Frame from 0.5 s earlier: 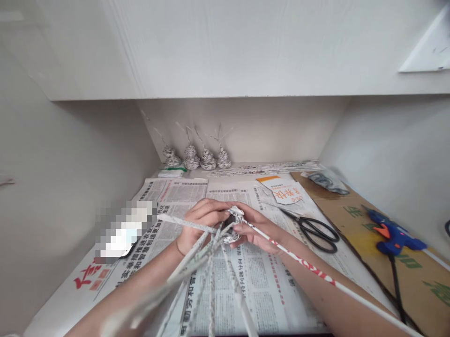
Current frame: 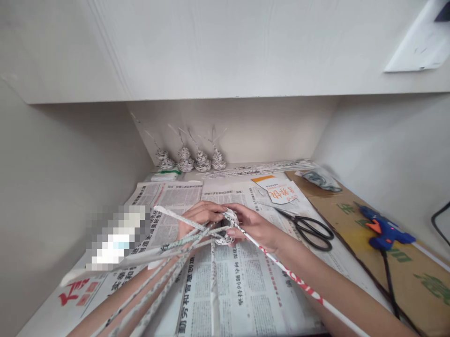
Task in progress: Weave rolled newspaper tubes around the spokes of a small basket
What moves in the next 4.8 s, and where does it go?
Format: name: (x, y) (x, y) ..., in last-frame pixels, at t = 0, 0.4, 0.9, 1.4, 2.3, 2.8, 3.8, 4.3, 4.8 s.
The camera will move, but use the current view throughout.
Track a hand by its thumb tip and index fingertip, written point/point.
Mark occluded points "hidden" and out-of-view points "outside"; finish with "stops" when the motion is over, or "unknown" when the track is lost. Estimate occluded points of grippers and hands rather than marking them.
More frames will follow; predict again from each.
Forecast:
small woven newspaper basket with spokes: (224, 227) (221, 223) (220, 224) (219, 225) (224, 241) (225, 242) (225, 244) (229, 246) (220, 233)
blue hot glue gun: (385, 230) (385, 230) (374, 219) (384, 233) (302, 265) (292, 266) (289, 267) (291, 256) (345, 230)
rolled newspaper tube with red print: (302, 286) (303, 279) (298, 285) (315, 305) (299, 314) (299, 317) (295, 331) outside (309, 314)
left hand: (224, 225)/(225, 223) (219, 218)/(220, 216) (216, 216)/(219, 215) (215, 224)/(221, 216) (226, 229)/(227, 230) (230, 231)/(229, 234) (230, 235)/(230, 236) (224, 249)/(233, 240) (220, 225)/(223, 225)
right hand: (228, 234)/(222, 209) (233, 225)/(228, 214) (350, 212)/(371, 233) (377, 236)/(397, 258) (292, 288)/(284, 281) (287, 286)/(282, 280) (293, 282)/(286, 267) (291, 270)/(309, 299) (334, 241)/(333, 248)

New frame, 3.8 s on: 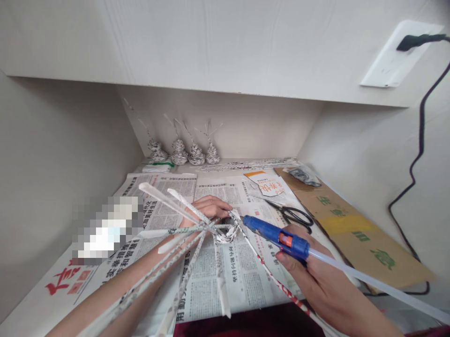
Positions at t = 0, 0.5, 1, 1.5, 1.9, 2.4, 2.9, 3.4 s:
small woven newspaper basket with spokes: (225, 227) (229, 228) (219, 218) (218, 214) (219, 215) (219, 216) (224, 230) (226, 235)
blue hot glue gun: (283, 240) (285, 230) (328, 211) (364, 214) (361, 216) (366, 215) (314, 222) (304, 249)
rolled newspaper tube with red print: (285, 290) (290, 295) (295, 278) (314, 275) (313, 274) (308, 277) (287, 281) (279, 295)
left hand: (230, 219)/(229, 221) (225, 230)/(231, 223) (219, 211)/(222, 211) (216, 208)/(220, 207) (215, 207)/(220, 207) (219, 209)/(223, 208) (229, 219)/(230, 219) (231, 222)/(229, 222)
right hand: (283, 256)/(276, 246) (283, 245)/(296, 267) (316, 222)/(315, 228) (353, 213)/(346, 211) (350, 219)/(349, 222) (361, 226)/(355, 220) (314, 237)/(309, 240) (298, 266)/(295, 268)

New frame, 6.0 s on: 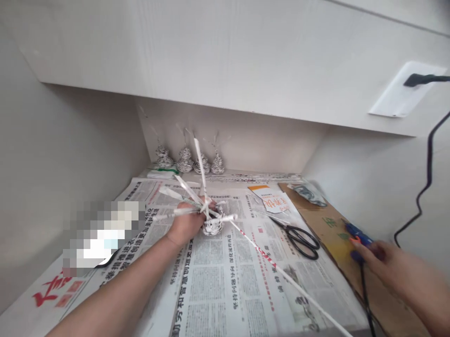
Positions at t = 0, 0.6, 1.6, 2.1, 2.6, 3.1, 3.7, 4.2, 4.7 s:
small woven newspaper basket with spokes: (212, 220) (211, 215) (210, 211) (209, 207) (212, 210) (213, 210) (219, 216) (222, 216) (224, 216)
white rolled newspaper tube: hidden hidden (258, 174) (279, 162) (302, 197) (310, 199) (312, 209) (308, 211) (305, 211)
rolled newspaper tube with red print: (281, 271) (292, 243) (272, 222) (273, 226) (282, 246) (293, 257) (300, 266) (303, 266) (300, 271)
left hand: (211, 209)/(212, 208) (211, 205)/(208, 204) (208, 201)/(207, 201) (206, 197)/(205, 197) (207, 205)/(211, 205) (214, 207)/(213, 207) (216, 210)/(216, 210) (219, 215)/(221, 214) (220, 214)/(219, 214)
right hand: (351, 241)/(370, 251) (234, 182)/(233, 183) (225, 176)/(223, 176) (239, 175)/(232, 177) (264, 199)/(253, 197) (255, 202)/(248, 204) (244, 206)/(242, 211) (238, 206)/(238, 213) (232, 208)/(235, 217)

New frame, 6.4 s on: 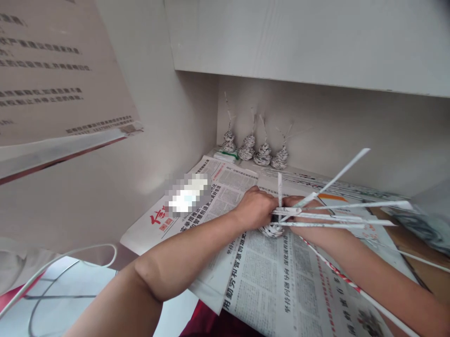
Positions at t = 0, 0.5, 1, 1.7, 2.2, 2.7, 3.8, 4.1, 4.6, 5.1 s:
small woven newspaper basket with spokes: (273, 223) (280, 223) (276, 221) (271, 214) (280, 225) (280, 228) (278, 227) (276, 226) (282, 238) (284, 236)
white rolled newspaper tube: (399, 252) (424, 260) (419, 251) (398, 234) (384, 238) (394, 242) (367, 195) (334, 220) (368, 204) (362, 207)
rolled newspaper tube with red print: (352, 286) (407, 323) (405, 322) (440, 229) outside outside outside (389, 226) (400, 252) (402, 253)
left hand: (271, 211)/(273, 210) (277, 211)/(275, 212) (269, 207)/(272, 211) (268, 201)/(269, 201) (277, 210)/(279, 209) (274, 213)/(285, 212) (273, 212)/(281, 209) (271, 212)/(273, 209) (275, 219)/(280, 219) (278, 218)/(285, 217)
right hand: (283, 212)/(282, 218) (286, 205)/(293, 213) (290, 215)/(289, 216) (317, 216)/(312, 213) (293, 210)/(288, 216) (298, 216)/(291, 215) (332, 211)/(323, 203) (314, 210)/(304, 233) (295, 230)/(284, 219) (301, 222)/(299, 219)

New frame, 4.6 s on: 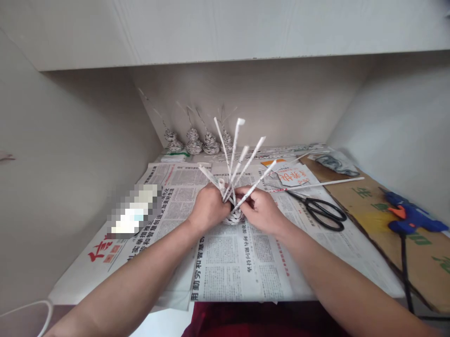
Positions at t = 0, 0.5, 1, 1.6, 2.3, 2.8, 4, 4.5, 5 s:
white rolled newspaper tube: (281, 157) (280, 161) hidden hidden hidden (278, 172) (314, 150) (308, 157) (317, 164)
left hand: (225, 199)/(231, 196) (228, 197)/(234, 193) (229, 196)/(234, 193) (233, 210)/(241, 192) (232, 202)/(233, 199) (235, 204)/(234, 198) (235, 203)/(239, 205) (237, 204)/(243, 209) (235, 202)/(230, 197)
right hand: (241, 200)/(229, 195) (244, 192)/(243, 190) (243, 195)/(244, 191) (243, 193)/(243, 193) (241, 197)/(240, 197) (241, 200)/(237, 196) (238, 194)/(237, 192) (237, 195)/(235, 192) (237, 198)/(237, 194)

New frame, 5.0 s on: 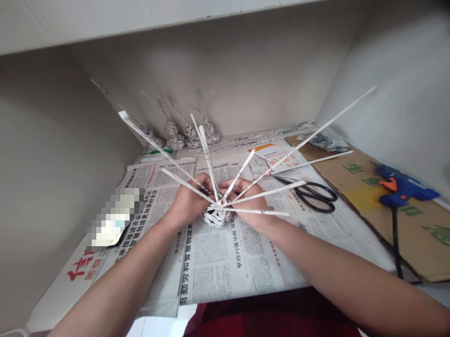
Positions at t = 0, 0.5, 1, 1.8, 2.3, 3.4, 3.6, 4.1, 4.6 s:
small woven newspaper basket with spokes: (217, 213) (217, 214) (217, 207) (220, 207) (218, 207) (218, 202) (217, 206) (219, 214) (217, 214)
white rolled newspaper tube: (302, 144) (304, 138) (299, 160) (290, 143) (318, 169) (292, 154) (289, 155) (287, 155) (284, 155)
rolled newspaper tube with red print: (295, 168) (295, 168) (326, 146) (295, 164) (314, 154) (311, 207) (297, 238) (303, 99) (299, 100)
left hand: (219, 198)/(213, 192) (224, 200)/(217, 192) (218, 197)/(211, 196) (218, 194)/(215, 199) (217, 194)/(220, 189) (211, 190)/(215, 188) (211, 192)/(218, 188) (222, 196)/(220, 196) (219, 195)/(220, 193)
right hand: (220, 193)/(220, 189) (223, 195)/(227, 189) (221, 193)/(225, 193) (224, 189)/(224, 188) (224, 192)/(221, 191) (226, 188)/(223, 193) (223, 193)/(220, 195) (218, 198)/(213, 195) (218, 201)/(220, 200)

